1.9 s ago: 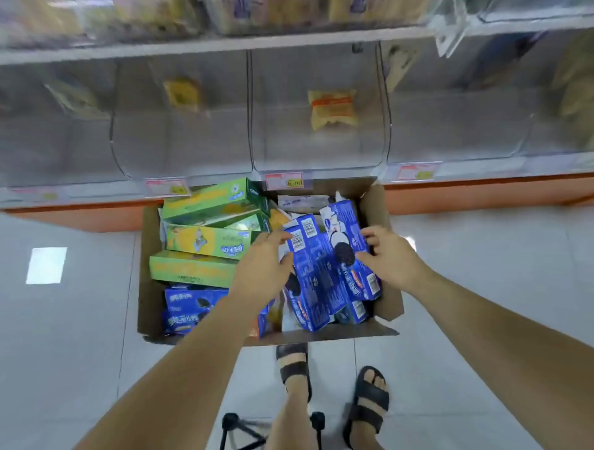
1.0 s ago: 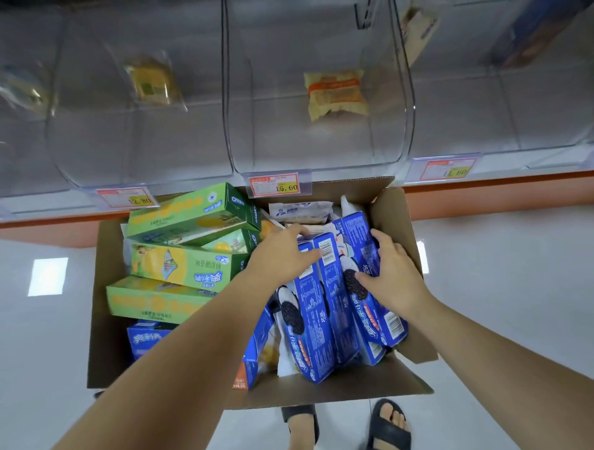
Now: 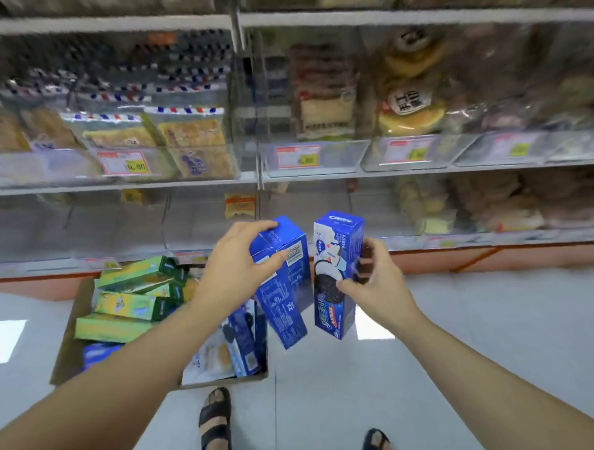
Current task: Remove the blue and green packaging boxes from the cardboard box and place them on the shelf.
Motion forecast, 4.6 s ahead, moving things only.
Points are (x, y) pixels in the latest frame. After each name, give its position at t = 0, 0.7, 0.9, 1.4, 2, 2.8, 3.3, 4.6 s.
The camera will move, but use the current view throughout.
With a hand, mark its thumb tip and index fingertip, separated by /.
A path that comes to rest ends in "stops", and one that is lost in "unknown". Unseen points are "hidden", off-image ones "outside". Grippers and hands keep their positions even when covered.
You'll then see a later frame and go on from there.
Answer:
blue Oreo box with cartoon figure: (336, 274) (453, 210) (441, 205) (402, 203) (401, 202) (403, 215) (394, 213) (404, 195)
blue Oreo box: (278, 295) (395, 213) (394, 205) (379, 213) (382, 212) (370, 212) (370, 211) (380, 185)
blue Oreo box: (295, 263) (422, 194) (418, 189) (396, 202) (401, 189) (401, 215) (396, 189) (398, 168)
left hand: (286, 253)/(278, 223) (412, 212)/(403, 187) (407, 206)/(401, 184) (390, 204)/(383, 187) (397, 198)/(394, 170) (376, 207)/(360, 175) (371, 204)/(380, 183) (381, 171)/(381, 146)
right hand: (339, 281)/(350, 246) (439, 228)/(467, 202) (428, 220)/(450, 198) (403, 215)/(411, 196) (398, 199)/(420, 170) (402, 211)/(419, 186) (395, 208)/(405, 183) (406, 187)/(421, 160)

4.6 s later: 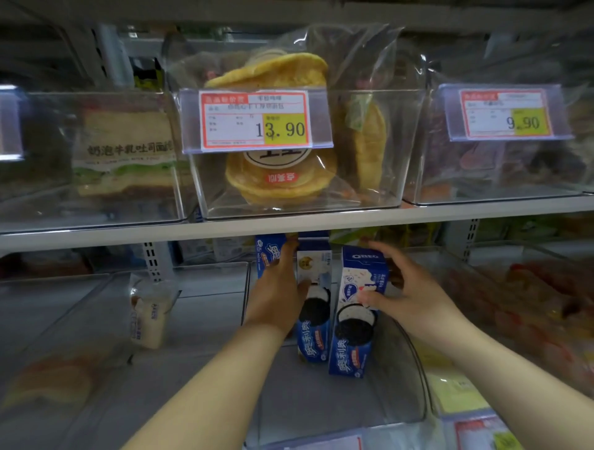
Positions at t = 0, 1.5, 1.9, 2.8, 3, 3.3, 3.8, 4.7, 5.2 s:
blue Oreo box with cartoon figure: (357, 312) (393, 368) (400, 376) (445, 397) (494, 359) (482, 381) (475, 385) (296, 397) (298, 393)
blue Oreo box: (314, 304) (314, 303) (307, 312) (284, 358) (282, 364) (276, 374) (277, 371) (277, 365) (272, 369)
blue Oreo box: (314, 241) (314, 239) (313, 284) stops
left hand: (308, 276)/(297, 232) (310, 283)/(299, 231) (303, 300)/(295, 257) (287, 316)/(268, 268) (286, 317)/(271, 272) (279, 333)/(267, 295) (284, 348)/(268, 295) (286, 329)/(271, 289) (279, 334)/(265, 296)
right hand: (355, 294)/(365, 240) (388, 322)/(403, 263) (383, 332)/(391, 272) (431, 279)/(448, 236) (474, 288)/(514, 261) (446, 366)/(513, 382) (408, 322)/(425, 303) (287, 336)/(293, 298) (281, 327)/(286, 311)

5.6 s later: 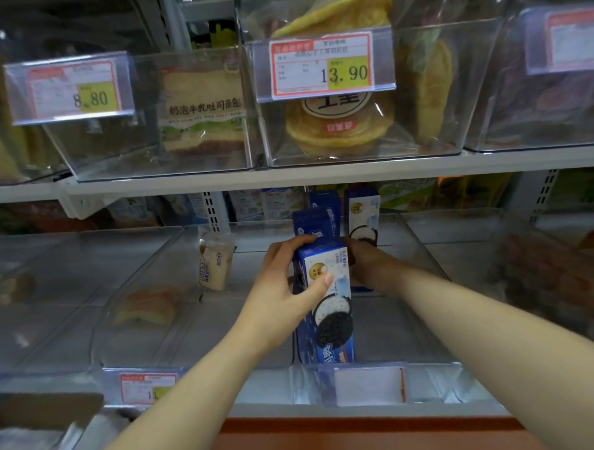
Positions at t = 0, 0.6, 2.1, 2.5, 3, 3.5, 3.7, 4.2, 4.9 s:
blue Oreo box with cartoon figure: (314, 232) (337, 223) (337, 223) (337, 223) (337, 223) (337, 223) (337, 223) (328, 268) (356, 276)
blue Oreo box: (326, 303) (332, 302) (348, 312) (352, 304) (306, 286) (329, 292) (370, 298) (458, 297) (403, 294)
blue Oreo box: (363, 232) (372, 237) (410, 295) (438, 276) (405, 291) (386, 190) stops
left hand: (330, 275)/(318, 236) (334, 275)/(318, 241) (367, 267)/(370, 253) (364, 274)/(361, 232) (278, 263)/(260, 222) (234, 261)/(230, 243) (262, 267)/(271, 252) (336, 229)/(320, 188) (355, 245)/(347, 208)
right hand: (329, 275)/(321, 246) (364, 233)/(370, 190) (432, 367)/(418, 281) (434, 263)/(439, 208) (401, 297)/(420, 224) (427, 291)/(442, 245) (469, 323)/(470, 255) (459, 285)/(466, 205) (400, 301)/(380, 205)

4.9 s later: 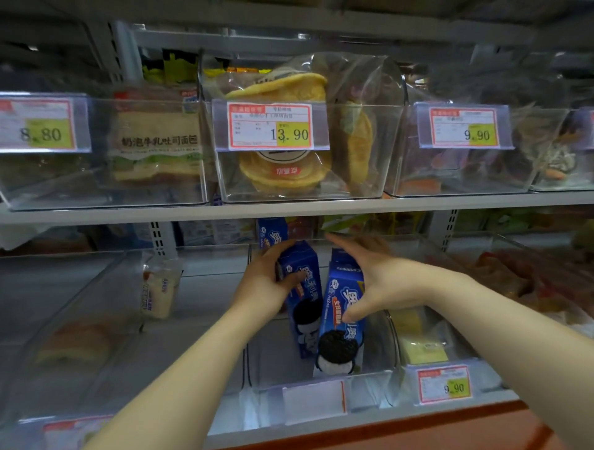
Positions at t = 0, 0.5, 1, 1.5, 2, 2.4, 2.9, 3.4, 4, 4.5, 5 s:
blue Oreo box with cartoon figure: (303, 299) (294, 297) (323, 283) (345, 286) stops
blue Oreo box: (343, 313) (335, 277) (343, 269) (337, 229) (337, 229) (337, 229) hidden hidden hidden hidden hidden
left hand: (303, 270)/(295, 235) (292, 276)/(278, 238) (329, 255)/(315, 222) (348, 262)/(321, 225) (348, 300)/(325, 260) (307, 304)/(310, 277) outside unknown
right hand: (341, 319)/(323, 234) (332, 278)/(320, 227) (345, 260)/(346, 240) (353, 258)/(345, 252) (356, 286)/(346, 258) (336, 279)/(328, 273) outside unknown

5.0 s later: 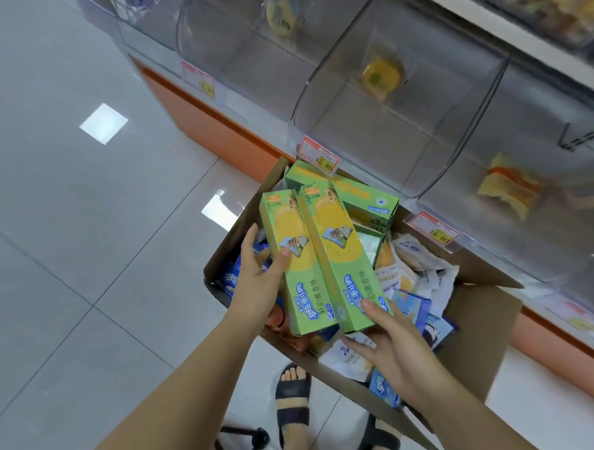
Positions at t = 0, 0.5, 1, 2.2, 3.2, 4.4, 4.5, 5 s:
green and yellow Oreo box: (297, 263) (284, 281) (261, 281) outside outside outside outside outside
green and yellow Oreo box: (343, 255) (307, 258) (283, 251) outside outside outside outside outside
green and yellow Oreo box: (368, 244) (368, 244) (333, 240) outside outside outside outside outside
left hand: (286, 249)/(257, 223) (286, 245)/(267, 234) (281, 248)/(235, 227) outside outside outside outside outside
right hand: (362, 307)/(359, 287) (311, 311)/(306, 296) (361, 264)/(368, 226) outside outside outside outside outside

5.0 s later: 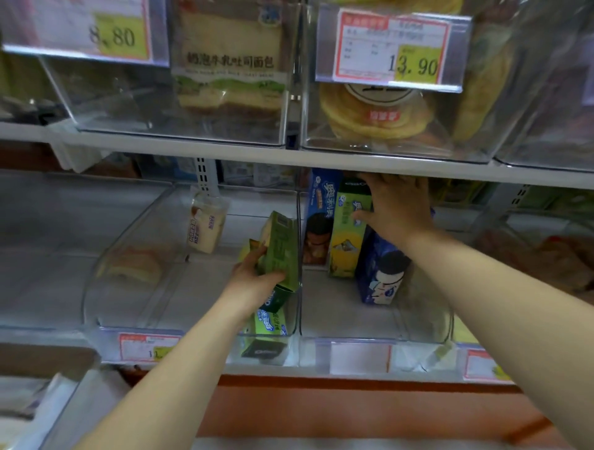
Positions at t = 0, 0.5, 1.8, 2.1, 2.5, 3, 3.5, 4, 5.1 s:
green and yellow Oreo box: (263, 311) (264, 311) (252, 273) (266, 261) (279, 267) (267, 261) (266, 257) (261, 259) (418, 275)
green and yellow Oreo box: (280, 260) (278, 259) (275, 225) (299, 245) (324, 279) (349, 225) (384, 277) (347, 233) (375, 217)
green and yellow Oreo box: (349, 227) (346, 217) (344, 206) (344, 206) (344, 206) (344, 206) (344, 206) hidden hidden
left hand: (283, 272)/(267, 241) (286, 273)/(264, 253) (291, 253)/(250, 208) (284, 277)/(263, 234) (294, 302)/(263, 247) (269, 277)/(257, 249) (257, 265)/(248, 262) (243, 263)/(231, 255) (374, 276)/(386, 266)
right hand: (350, 210)/(356, 166) (354, 193)/(370, 174) (269, 223)/(301, 178) (305, 255)/(316, 211) (325, 330)/(323, 251) (379, 239)/(388, 187) (378, 262)/(388, 203) (371, 225)/(355, 189) (495, 238)/(483, 223)

